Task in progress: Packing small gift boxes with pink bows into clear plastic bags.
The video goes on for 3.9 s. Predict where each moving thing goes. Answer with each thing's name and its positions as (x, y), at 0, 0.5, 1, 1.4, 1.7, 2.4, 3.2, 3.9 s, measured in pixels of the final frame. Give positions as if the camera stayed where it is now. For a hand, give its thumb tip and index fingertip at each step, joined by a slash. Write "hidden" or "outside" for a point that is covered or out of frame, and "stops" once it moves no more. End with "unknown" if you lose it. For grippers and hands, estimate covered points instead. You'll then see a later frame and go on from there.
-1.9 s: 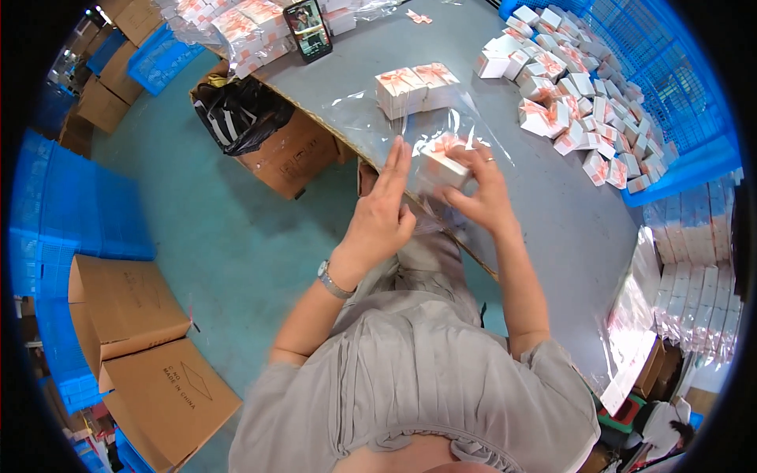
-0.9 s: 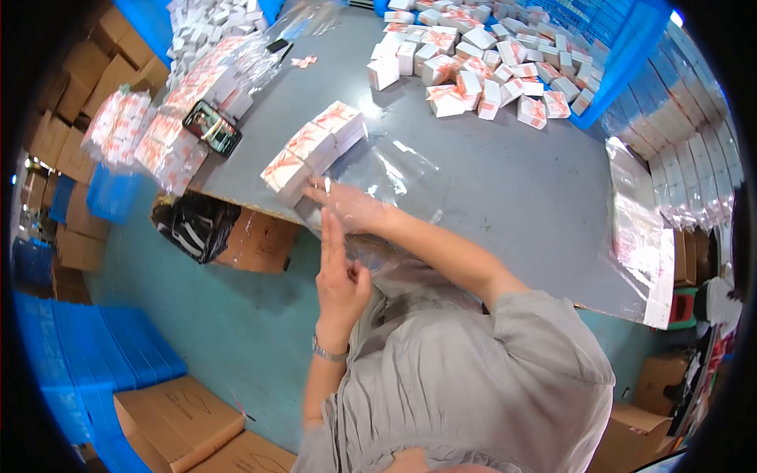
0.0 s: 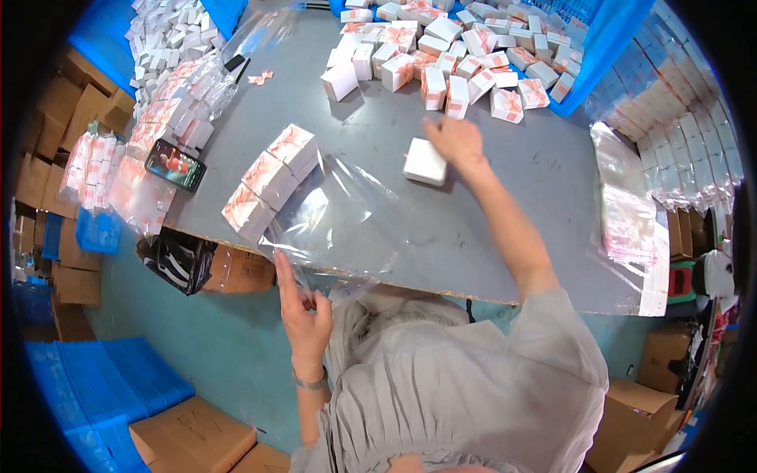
clear plastic bag: (325, 213) (327, 216) (324, 221) (322, 222) (319, 221) (319, 224) (302, 226) (303, 218)
white gift box with pink bow: (425, 162) (425, 162) (425, 162) (425, 162) (425, 162) (432, 180) (383, 224) (316, 184)
white gift box with pink bow: hidden (490, 137) (448, 124) (403, 126) (388, 112) (437, 163) (388, 205) (315, 163)
left hand: (316, 296)/(279, 250) (317, 295)/(282, 248) (319, 295)/(286, 251) (315, 291)/(284, 246) (312, 293)/(283, 249) (315, 291)/(288, 245) (326, 294)/(298, 238) (335, 292)/(313, 237)
right hand: (424, 127)/(443, 127) (492, 120)/(493, 112) (467, 141)/(479, 121) (409, 144)/(400, 113) (389, 103)/(391, 95) (433, 182)/(445, 143) (389, 226)/(398, 184) (328, 191)/(326, 155)

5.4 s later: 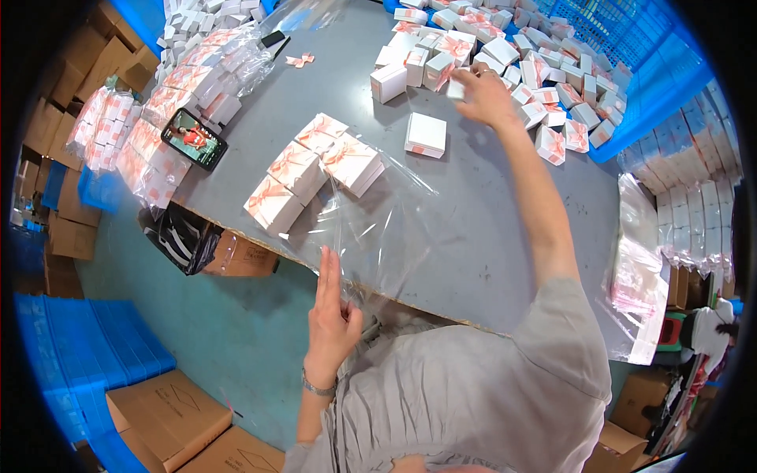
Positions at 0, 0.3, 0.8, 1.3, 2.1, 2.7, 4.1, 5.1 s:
clear plastic bag: (352, 213) (351, 215) (353, 216) (352, 218) (333, 230) (353, 221) (368, 212) (363, 218)
white gift box with pink bow: (426, 135) (426, 135) (426, 135) (445, 148) (364, 251) hidden hidden hidden
white gift box with pink bow: (459, 88) (481, 147) (409, 123) (457, 132) (365, 236) (333, 180) stops
white gift box with pink bow: hidden hidden hidden hidden hidden hidden (573, 134) (551, 145)
left hand: (346, 306)/(332, 250) (348, 302)/(332, 247) (345, 303)/(332, 249) (346, 302)/(334, 247) (331, 292)/(295, 235) (357, 296)/(341, 243) (340, 303)/(318, 250) (343, 298)/(321, 242)
right hand: (464, 107)/(454, 76) (471, 165)/(462, 129) (412, 144)/(403, 104) (448, 152)/(473, 118) (371, 260)/(354, 219) (338, 218)/(344, 159) (569, 138)/(589, 131) (541, 164)/(555, 139)

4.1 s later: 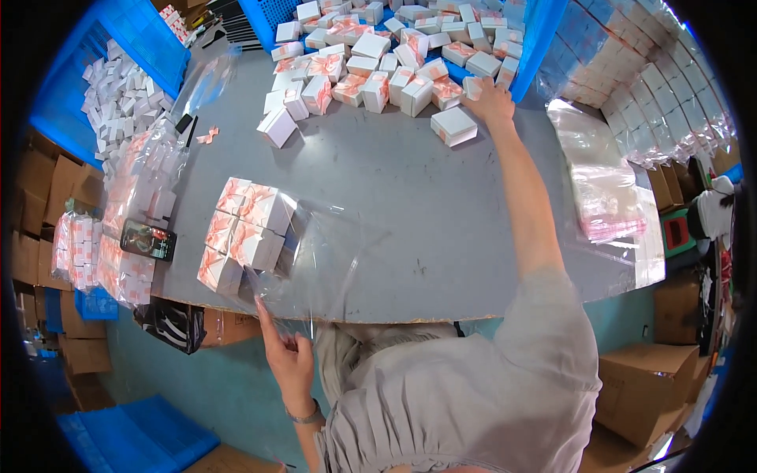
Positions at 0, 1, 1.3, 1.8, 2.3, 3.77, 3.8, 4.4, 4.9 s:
clear plastic bag: (290, 254) (280, 263) (261, 271) (251, 275) (263, 265) (282, 248) (281, 250) (274, 256) (268, 262)
white gift box with pink bow: (453, 125) (454, 125) (398, 252) (297, 292) hidden hidden hidden hidden hidden
white gift box with pink bow: (475, 89) (449, 113) (368, 249) (270, 291) (267, 286) (241, 287) stops
white gift box with pink bow: hidden hidden hidden hidden hidden (421, 95) (418, 96) (391, 140) (359, 153)
left hand: (297, 341)/(259, 302) (294, 336)/(254, 295) (298, 331)/(254, 288) (296, 337)/(252, 299) (309, 337)/(274, 301) (305, 334)/(272, 295) (305, 333)/(271, 294) (300, 339)/(266, 300) (297, 343)/(266, 305)
right hand: (473, 95)/(492, 77) (450, 135)/(454, 103) (409, 263)/(370, 220) (295, 307)/(259, 279) (302, 301)/(270, 277) (416, 103)/(419, 79) (426, 102)/(428, 79) (394, 154)/(389, 134) (382, 165)/(366, 129)

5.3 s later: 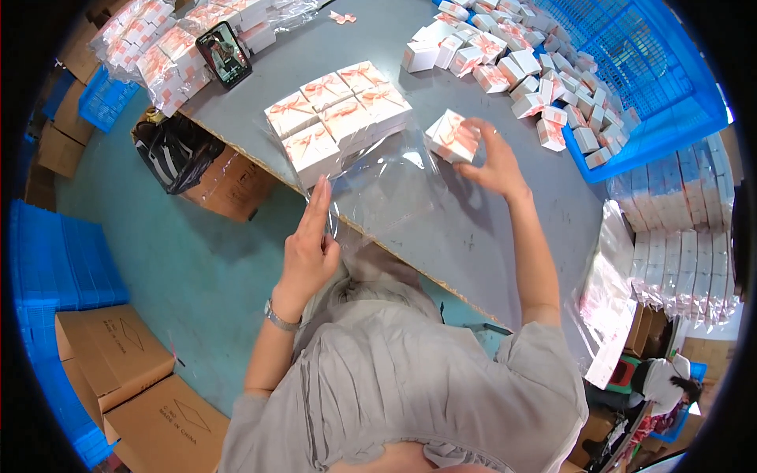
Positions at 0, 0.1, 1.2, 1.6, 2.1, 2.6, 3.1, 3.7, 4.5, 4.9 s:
white gift box with pink bow: (441, 144) (440, 142) (391, 160) (400, 146) (407, 167) stops
white gift box with pink bow: (455, 134) (451, 130) (399, 144) (411, 132) (402, 142) stops
white gift box with pink bow: hidden hidden (552, 137) (552, 137) (552, 137) (549, 137) (507, 139) (507, 139) (543, 200) (507, 172)
white gift box with pink bow: hidden hidden hidden hidden hidden hidden (547, 83) (558, 130) (528, 147) (528, 147)
left hand: (322, 239)/(326, 181) (322, 237)/(328, 178) (339, 237)/(351, 177) (343, 238)/(361, 183) (327, 239)/(335, 186) (319, 254)/(318, 199) (313, 254)/(312, 195) stops
right hand: (460, 165)/(466, 122) (452, 159)/(461, 119) (391, 181)/(417, 141) (391, 165)/(399, 157) (340, 213)/(332, 195) (540, 136)/(565, 137) (512, 98)/(531, 91) (499, 149)/(519, 132) (535, 208)/(550, 180) (503, 162)/(521, 144)

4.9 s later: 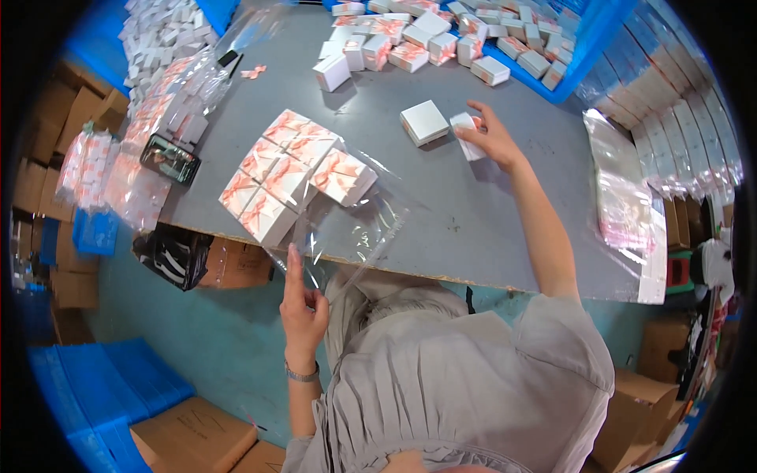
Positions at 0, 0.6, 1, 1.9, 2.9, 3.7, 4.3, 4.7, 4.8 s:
clear plastic bag: (313, 195) (304, 193) (298, 197) (311, 190) (315, 186) (310, 187) (286, 205) (284, 211) (284, 212)
white gift box with pink bow: (468, 136) (422, 117) (437, 130) (326, 188) (310, 190) stops
white gift box with pink bow: (423, 123) (423, 123) (410, 158) hidden hidden hidden hidden hidden hidden
white gift box with pink bow: hidden hidden hidden hidden (442, 108) (442, 108) (418, 176) (342, 251) (340, 253)
white gift box with pink bow: hidden hidden hidden hidden (472, 54) (485, 102) (436, 163) (333, 231) (333, 234)
left hand: (311, 295)/(289, 249) (317, 293)/(296, 246) (317, 292)/(294, 242) (341, 279)/(324, 229) (336, 267)/(317, 235) (340, 269)/(319, 229) (337, 278)/(323, 236) (329, 276)/(314, 234) (330, 273)/(316, 232)
right hand: (455, 131)/(468, 102) (419, 139)/(414, 98) (450, 157)/(427, 117) (348, 224)/(349, 217) (471, 63)/(471, 39) (483, 109)/(488, 88) (447, 188)/(435, 131) (351, 257)/(323, 224) (350, 256)/(319, 226)

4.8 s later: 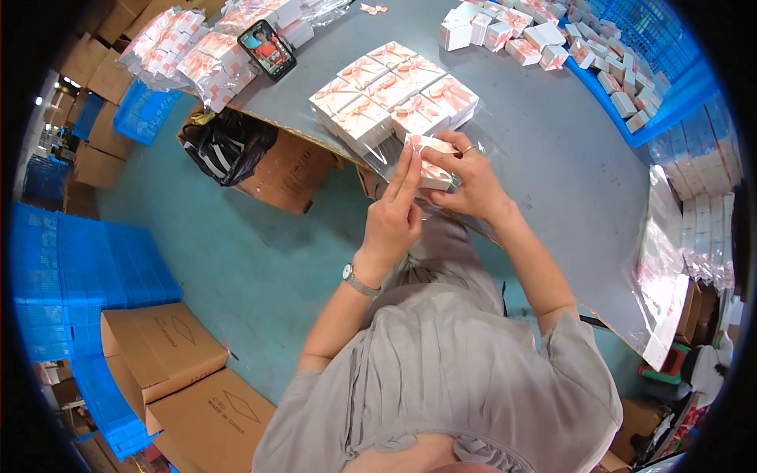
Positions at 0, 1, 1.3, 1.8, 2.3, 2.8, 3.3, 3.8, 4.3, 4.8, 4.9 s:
clear plastic bag: (402, 116) (395, 109) (397, 114) (393, 116) (397, 110) (395, 98) (409, 64) (413, 78) (412, 83) (430, 149) (434, 156)
stack of two gift boxes with pink bows: (335, 97) (335, 97) (335, 97) (335, 97) (335, 97) (335, 97) (354, 113) (374, 131) (374, 132) (380, 101) (384, 110)
white gift box with pink bow: (420, 72) (420, 72) (420, 72) (420, 72) (420, 72) (420, 72) (442, 90) (463, 109) (463, 111) (473, 135) (476, 149)
white gift box with pink bow: (390, 91) (390, 91) (390, 91) (390, 91) (390, 91) (390, 91) (403, 101) (416, 111) (416, 113) (427, 133) (432, 150)
white gift box with pink bow: (361, 118) (361, 118) (361, 118) (361, 118) (361, 118) (361, 118) (365, 115) (369, 112) (368, 114) (378, 132) (384, 149)
white gift box with pink bow: (451, 97) (451, 97) (451, 97) (451, 97) (451, 97) (451, 97) (469, 73) (473, 71) (473, 73) (480, 177) (478, 194)
white gift box with pink bow: (420, 117) (420, 117) (420, 117) (420, 117) (420, 117) (420, 117) (412, 76) (418, 72) (418, 74) (428, 176) (433, 197)
white gift box with pink bow: (433, 158) (380, 138) (379, 142) (379, 142) (379, 142) (379, 142) (352, 85) (359, 76) (358, 79) (373, 178) (382, 197)
left hand: (407, 200)/(418, 151) (391, 203)/(404, 156) (388, 205)/(414, 171) (424, 125)/(410, 87) (416, 130)/(414, 86) (374, 191)/(381, 163) (290, 81)/(289, 83) (294, 32)/(302, 39) (308, 32)/(307, 47) (333, 191)/(327, 210) (351, 206)/(351, 220)
right hand: (431, 192)/(419, 149) (399, 178)/(405, 173) (407, 190)/(401, 182) (448, 186)/(446, 179) (487, 241)/(487, 234) (517, 199)/(503, 190) (526, 45)/(527, 45) (516, 20)/(518, 24) (493, 20)/(492, 32) (516, 178)/(516, 197) (509, 202)/(505, 215)

